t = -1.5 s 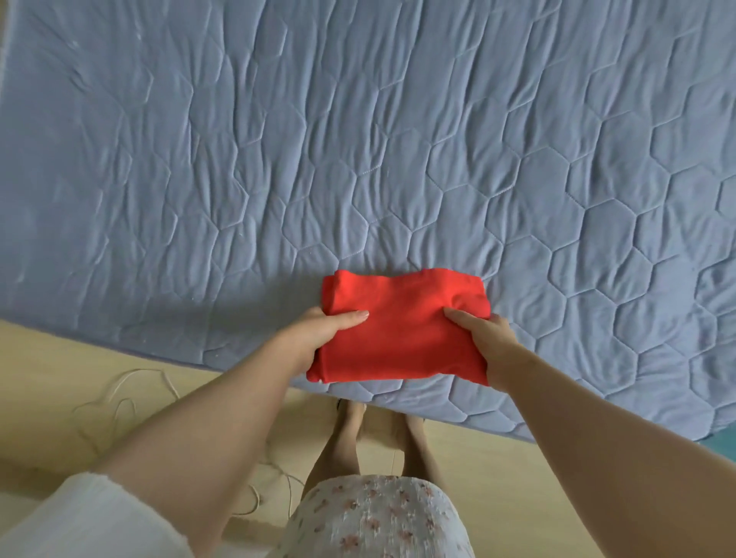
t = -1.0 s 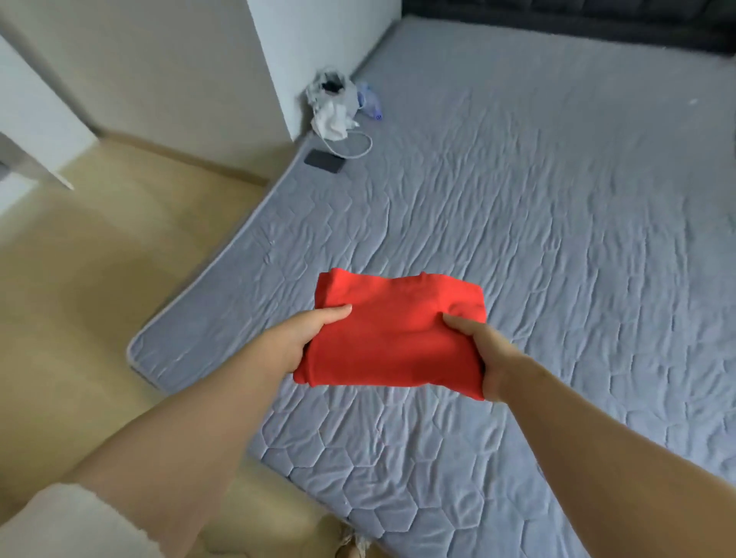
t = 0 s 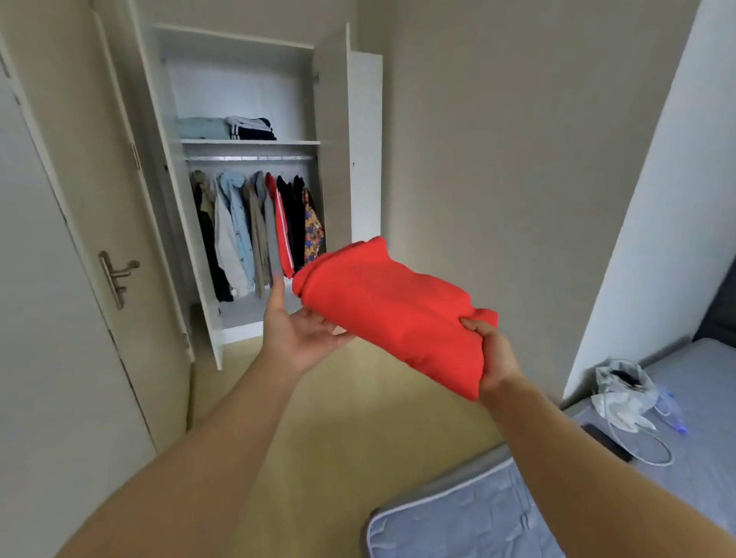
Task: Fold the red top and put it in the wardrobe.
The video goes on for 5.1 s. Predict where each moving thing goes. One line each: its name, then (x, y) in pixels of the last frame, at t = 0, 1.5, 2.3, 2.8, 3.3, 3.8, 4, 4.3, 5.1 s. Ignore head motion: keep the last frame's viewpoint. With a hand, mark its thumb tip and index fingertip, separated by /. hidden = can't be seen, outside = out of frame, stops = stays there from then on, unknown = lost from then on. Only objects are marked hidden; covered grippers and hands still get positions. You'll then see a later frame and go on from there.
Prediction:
folded red top: (397, 313) (273, 230) (287, 187) (293, 166) (289, 137) (290, 136) (290, 136) (290, 136) (282, 133)
left hand: (291, 271)/(336, 283) (264, 201)/(261, 199) (272, 162)/(276, 169) (281, 145)/(275, 149) (279, 131)/(274, 123) (271, 119)/(271, 116) (274, 129)/(271, 126) stops
right hand: (451, 326)/(443, 318) (275, 208)/(275, 218) (291, 167)/(292, 166) (296, 156)/(297, 153) (291, 130)/(292, 126) unknown

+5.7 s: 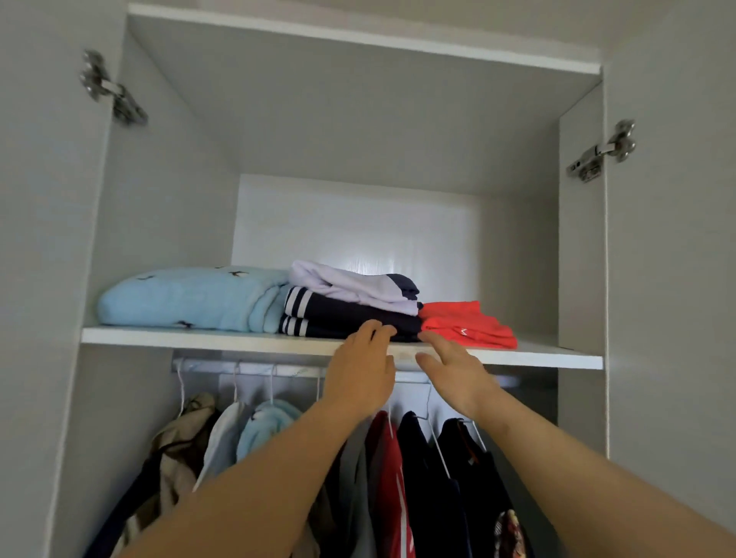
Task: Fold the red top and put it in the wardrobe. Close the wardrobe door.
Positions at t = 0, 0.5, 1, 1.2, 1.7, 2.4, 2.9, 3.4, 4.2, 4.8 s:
white wardrobe door: (40, 288) (40, 288) (40, 288) outside outside (200, 332) (196, 340) (209, 374) stops
white wardrobe door: (673, 288) (673, 288) (673, 288) (673, 288) (673, 288) (673, 288) (673, 288) (673, 288) outside (508, 387)
left hand: (389, 350)/(393, 319) outside/(68, 426) unknown
right hand: (419, 349)/(414, 326) (171, 482)/(196, 421) outside outside outside/(54, 509) (463, 509)/(449, 474) (500, 494)/(485, 464) outside outside (474, 552)/(456, 547)

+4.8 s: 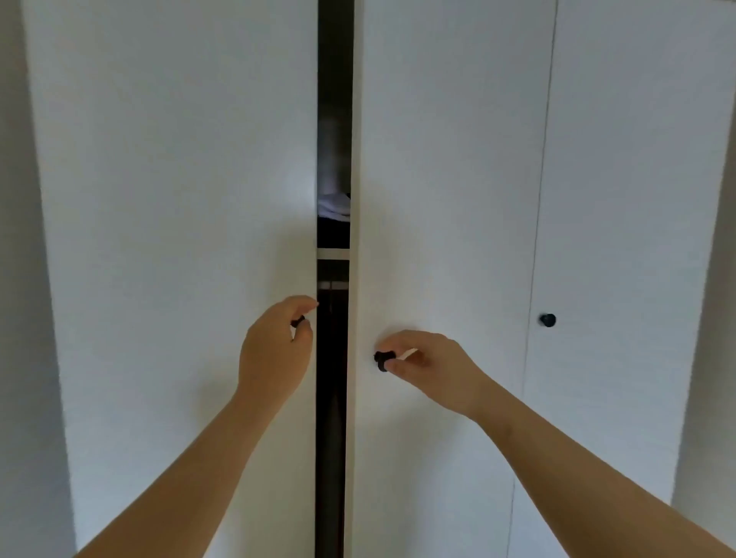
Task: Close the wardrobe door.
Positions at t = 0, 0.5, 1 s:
white wardrobe door: (444, 282) (441, 263) (450, 263)
left hand: (299, 317)/(316, 296) (278, 313)/(284, 281) (292, 318)/(292, 277)
right hand: (385, 360)/(372, 357) (338, 323)/(331, 327) (335, 314)/(329, 318)

